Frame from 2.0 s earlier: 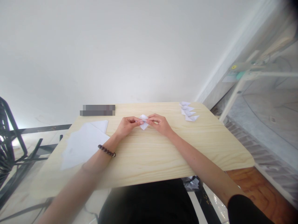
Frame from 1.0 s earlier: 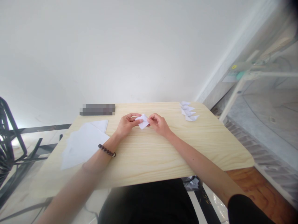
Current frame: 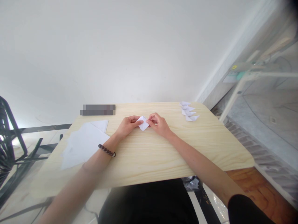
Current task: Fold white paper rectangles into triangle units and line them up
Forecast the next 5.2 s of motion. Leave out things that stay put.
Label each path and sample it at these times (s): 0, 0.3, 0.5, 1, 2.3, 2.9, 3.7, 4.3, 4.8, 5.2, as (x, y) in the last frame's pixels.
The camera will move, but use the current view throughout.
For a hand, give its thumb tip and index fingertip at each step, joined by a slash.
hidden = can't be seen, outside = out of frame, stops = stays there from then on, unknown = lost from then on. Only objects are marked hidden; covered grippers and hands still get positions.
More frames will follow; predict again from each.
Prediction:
right hand: (148, 122)/(150, 120) (148, 122)/(148, 124) (148, 122)/(148, 125) (147, 124)/(147, 128) (149, 120)/(151, 126) (150, 119)/(153, 126) (147, 124)/(151, 129) (149, 122)/(151, 128) (146, 127)/(148, 131) (148, 122)/(152, 129)

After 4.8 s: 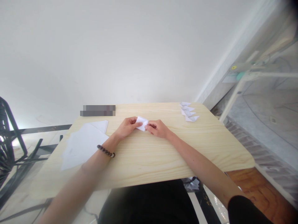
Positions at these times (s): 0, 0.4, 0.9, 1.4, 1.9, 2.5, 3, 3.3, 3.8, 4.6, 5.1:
left hand: (143, 123)/(144, 122) (144, 126)/(145, 124) (144, 126)/(144, 122) (144, 126)/(143, 128) (144, 127)/(143, 130) (142, 121)/(143, 124) (143, 123)/(144, 125) (144, 123)/(145, 123) (141, 119)/(144, 123) (139, 125)/(142, 123) (142, 126)/(142, 125)
right hand: (146, 127)/(148, 132) (148, 123)/(152, 130) (148, 123)/(150, 129) (148, 123)/(150, 130) (149, 121)/(152, 129) (151, 120)/(154, 127) (149, 123)/(152, 129) (150, 121)/(152, 128) (149, 122)/(151, 127) (150, 124)/(147, 125) (148, 125)/(147, 126)

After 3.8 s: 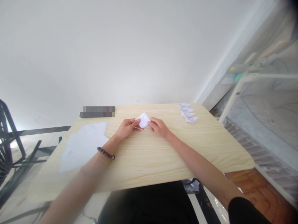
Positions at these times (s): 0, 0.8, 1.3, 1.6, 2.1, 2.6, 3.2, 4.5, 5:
left hand: (141, 121)/(143, 124) (139, 126)/(142, 124) (142, 127)/(141, 127) (140, 125)/(142, 123) (142, 123)/(143, 122) (142, 123)/(143, 122) (143, 125)/(143, 120) (145, 129)/(146, 128) (145, 130)/(147, 130)
right hand: (149, 123)/(151, 128) (150, 126)/(147, 127) (147, 126)/(147, 127) (149, 124)/(147, 124) (150, 122)/(148, 122) (149, 122)/(149, 123) (149, 122)/(150, 123) (146, 125)/(150, 129) (147, 127)/(148, 131)

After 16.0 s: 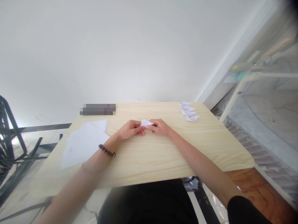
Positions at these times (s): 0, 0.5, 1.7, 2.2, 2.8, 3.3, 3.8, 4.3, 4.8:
folded white paper piece: (146, 123) (147, 121) (146, 128) (145, 130) (147, 131) (147, 131) (145, 122) (146, 121) (144, 123)
left hand: (146, 128)/(146, 133) (145, 126)/(144, 133) (145, 127)/(145, 135) (145, 128)/(141, 136) (148, 130)/(142, 136) (147, 130)/(144, 136) (144, 122)/(146, 122) (143, 123)/(146, 118) (143, 120)/(146, 125)
right hand: (148, 127)/(150, 130) (151, 119)/(152, 126) (149, 124)/(151, 129) (147, 126)/(147, 130) (147, 127)/(147, 130) (147, 126)/(147, 129) stops

